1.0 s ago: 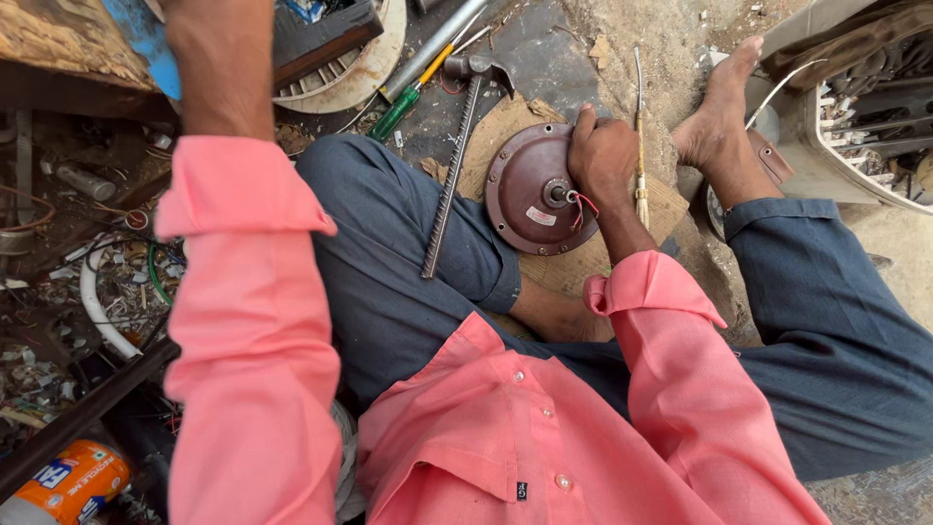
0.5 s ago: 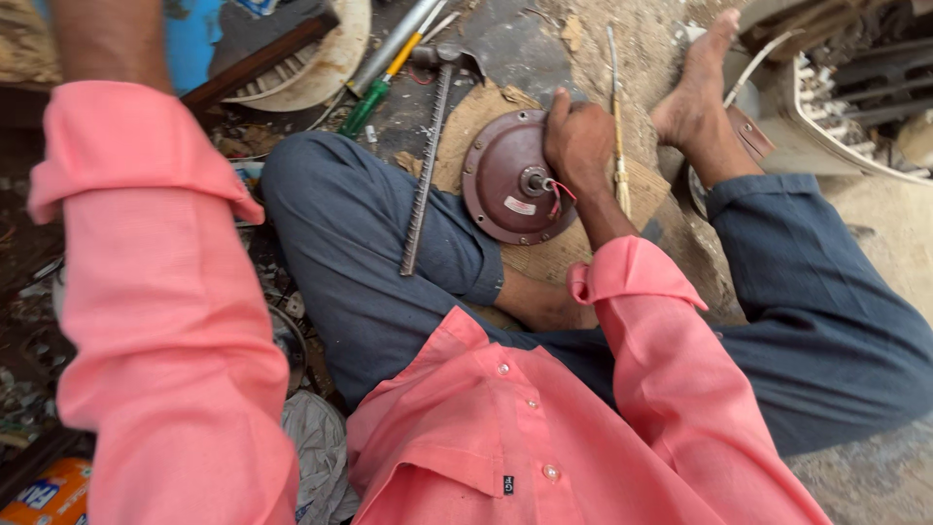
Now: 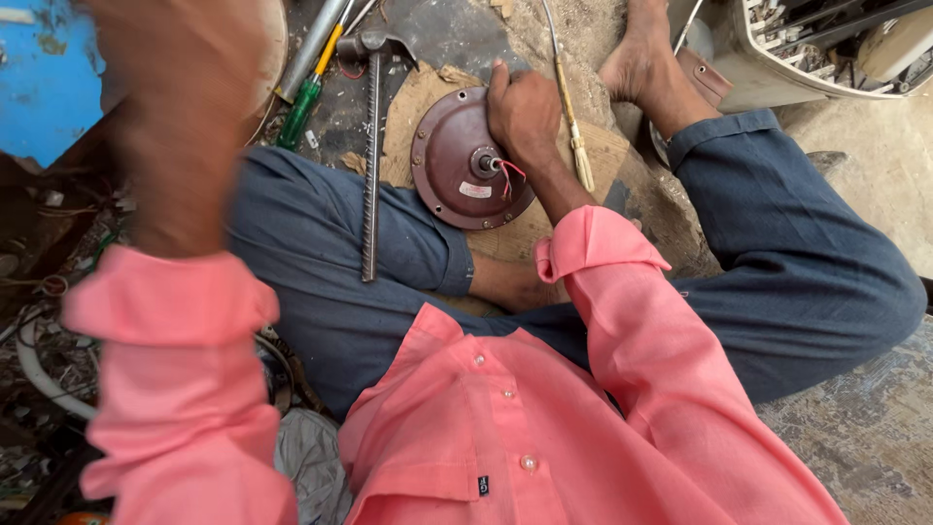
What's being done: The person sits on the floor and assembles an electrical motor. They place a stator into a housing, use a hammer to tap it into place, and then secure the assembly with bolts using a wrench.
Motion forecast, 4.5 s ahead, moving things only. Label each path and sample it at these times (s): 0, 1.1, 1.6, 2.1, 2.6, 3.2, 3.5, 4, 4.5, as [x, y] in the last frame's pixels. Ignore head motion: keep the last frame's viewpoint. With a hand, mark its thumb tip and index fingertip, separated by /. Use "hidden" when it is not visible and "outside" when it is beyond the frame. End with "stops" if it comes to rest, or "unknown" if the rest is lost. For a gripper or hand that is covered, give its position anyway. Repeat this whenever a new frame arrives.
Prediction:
left hand: [320, 27]/[308, 21] [451, 102]/[454, 98] [453, 95]/[456, 95] [457, 101]/[454, 86] [457, 104]/[462, 87] [460, 96]/[464, 86] [459, 96]/[463, 85] [463, 89]/[458, 88] [472, 88]/[463, 85]

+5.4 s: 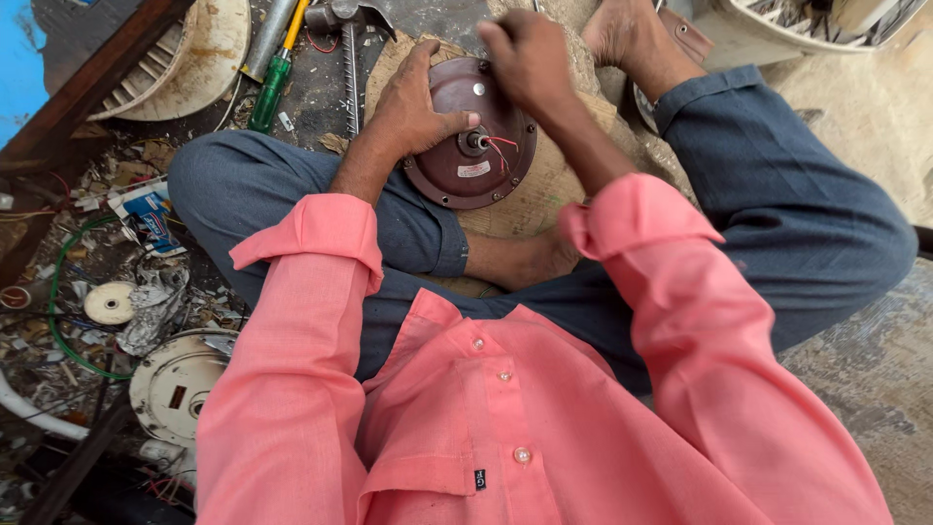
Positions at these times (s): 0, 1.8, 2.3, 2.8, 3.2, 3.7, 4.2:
left hand: [473, 122]/[428, 36] [203, 3]/outside unknown
right hand: [478, 19]/[492, 28] [482, 129]/[498, 85] [482, 129]/[495, 89] [487, 135]/[508, 95] [482, 139]/[516, 99] [476, 144]/[508, 105] [477, 144]/[508, 106]

